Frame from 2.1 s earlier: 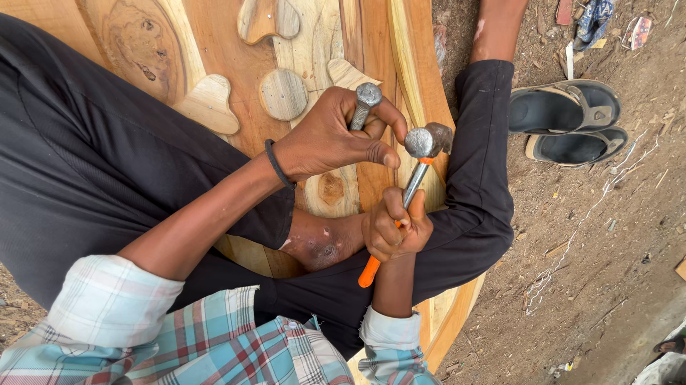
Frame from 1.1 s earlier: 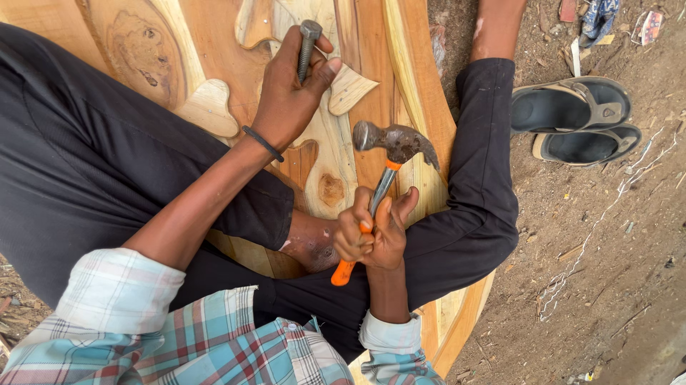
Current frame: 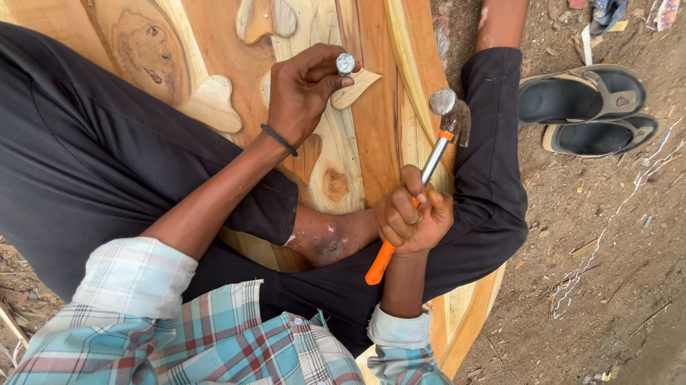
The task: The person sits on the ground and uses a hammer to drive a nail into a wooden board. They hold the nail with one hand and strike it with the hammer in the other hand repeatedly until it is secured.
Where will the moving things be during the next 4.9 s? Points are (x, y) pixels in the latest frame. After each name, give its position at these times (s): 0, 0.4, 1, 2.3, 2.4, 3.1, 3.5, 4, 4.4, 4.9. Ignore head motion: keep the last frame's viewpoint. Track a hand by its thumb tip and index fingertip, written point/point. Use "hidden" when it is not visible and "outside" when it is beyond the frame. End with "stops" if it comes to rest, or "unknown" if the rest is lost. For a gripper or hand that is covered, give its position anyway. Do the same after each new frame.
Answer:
claw hammer with orange handle: (431, 166) (420, 159) (449, 189) (424, 181) (395, 160) (467, 201) (408, 145) (404, 144) (424, 167) (406, 141)
steel hex bolt: (344, 65) (355, 73) (362, 89) (370, 91) (358, 70) (370, 81) (372, 82) (373, 84) (378, 84) (372, 85)
left hand: (344, 76)/(353, 59) (351, 84)/(359, 66) (356, 94)/(369, 78) (346, 93)/(369, 77) (352, 79)/(363, 64) (354, 89)/(375, 72) (355, 86)/(378, 71) (358, 88)/(379, 72) stops
right hand: (437, 192)/(425, 200) (418, 190)/(412, 193) (439, 202)/(415, 201) (424, 187)/(414, 191) (397, 179)/(385, 191) (455, 223)/(429, 222) (393, 165)/(385, 183) (390, 164)/(383, 182) (409, 165)/(401, 174) (397, 166)/(387, 188)

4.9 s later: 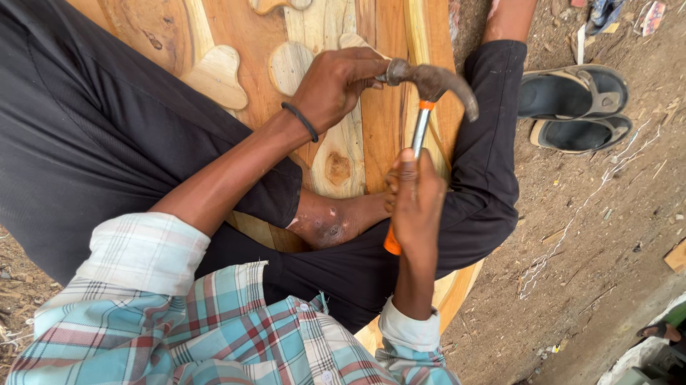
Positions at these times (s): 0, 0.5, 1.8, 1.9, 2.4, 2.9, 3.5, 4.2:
claw hammer with orange handle: (419, 134) (464, 149) (425, 141) (438, 156) (460, 154) (392, 176) (394, 173) (453, 181)
steel hex bolt: (386, 75) (392, 79) (391, 77) (392, 79) (381, 36) (316, 44) (378, 48) (383, 66)
left hand: (371, 79)/(396, 67) (371, 79)/(394, 62) (370, 79)/(394, 64) (373, 78)/(395, 62) (374, 45)/(388, 29) (314, 57)/(316, 45) (371, 52)/(371, 48) (369, 63)/(383, 61)
right hand: (410, 158)/(396, 179) (443, 164)/(425, 176) (406, 164)/(395, 175) (425, 162)/(413, 171) (447, 174)/(424, 181) (385, 191)/(370, 201) (388, 189)/(372, 199) (429, 192)/(454, 159)

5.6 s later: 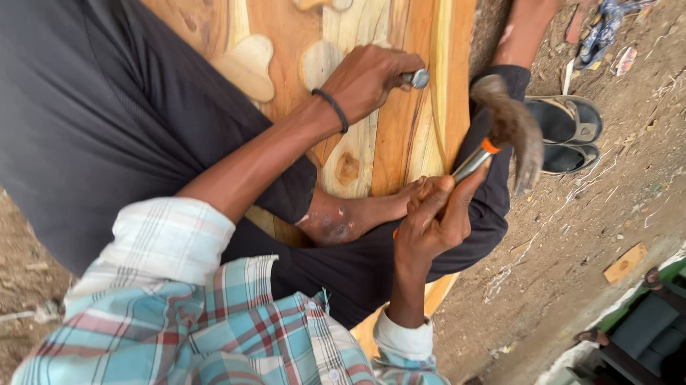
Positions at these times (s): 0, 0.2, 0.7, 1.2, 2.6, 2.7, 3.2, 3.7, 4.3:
claw hammer with orange handle: (471, 165) (455, 153) (449, 155) (382, 186) (438, 145) (453, 163) (432, 168) (382, 128) (389, 120)
steel hex bolt: (415, 78) (414, 78) (407, 76) (345, 32) (354, 62) (354, 62) (355, 60) (346, 66) (352, 59)
left hand: (400, 64)/(420, 67) (404, 67)/(417, 73) (396, 67)/(413, 68) (339, 46)/(350, 41) (340, 62)/(361, 53) (340, 60)/(361, 52) (336, 61)/(360, 53) stops
right hand: (455, 167)/(499, 149) (442, 163)/(477, 139) (431, 168)/(462, 140) (371, 201)/(388, 174) (419, 169)/(447, 137) (435, 181)/(469, 152) (415, 181)/(456, 151) (374, 149)/(392, 116) (384, 150)/(405, 117)

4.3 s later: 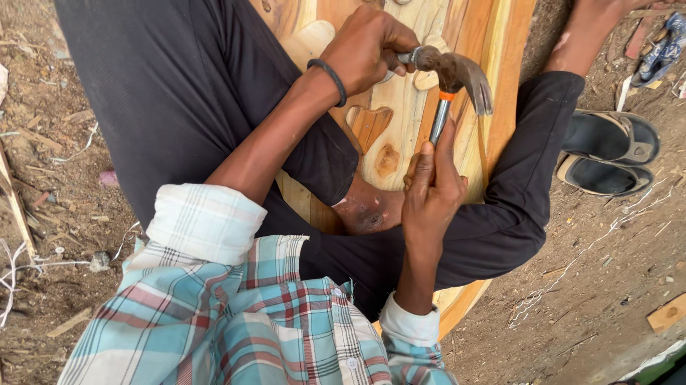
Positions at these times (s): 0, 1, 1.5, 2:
claw hammer with orange handle: (438, 123) (456, 121) (433, 113) (434, 112)
right hand: (428, 152)/(455, 121) (440, 142)/(467, 113) (418, 134)/(443, 105) (418, 134)/(445, 106)

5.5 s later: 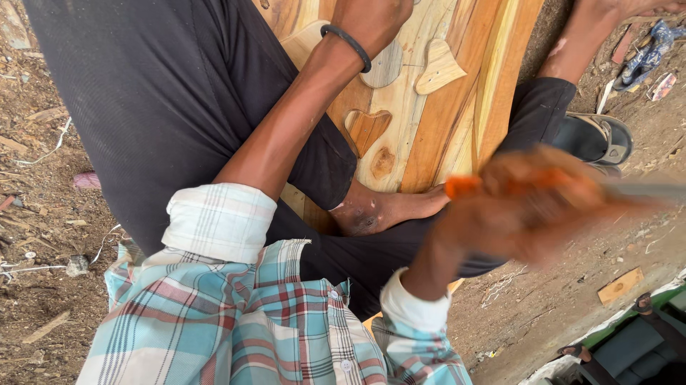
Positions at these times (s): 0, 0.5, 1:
claw hammer with orange handle: (632, 190) (415, 136) (440, 151)
right hand: (535, 168)/(605, 158) (404, 156)/(419, 134) (407, 173)/(410, 171)

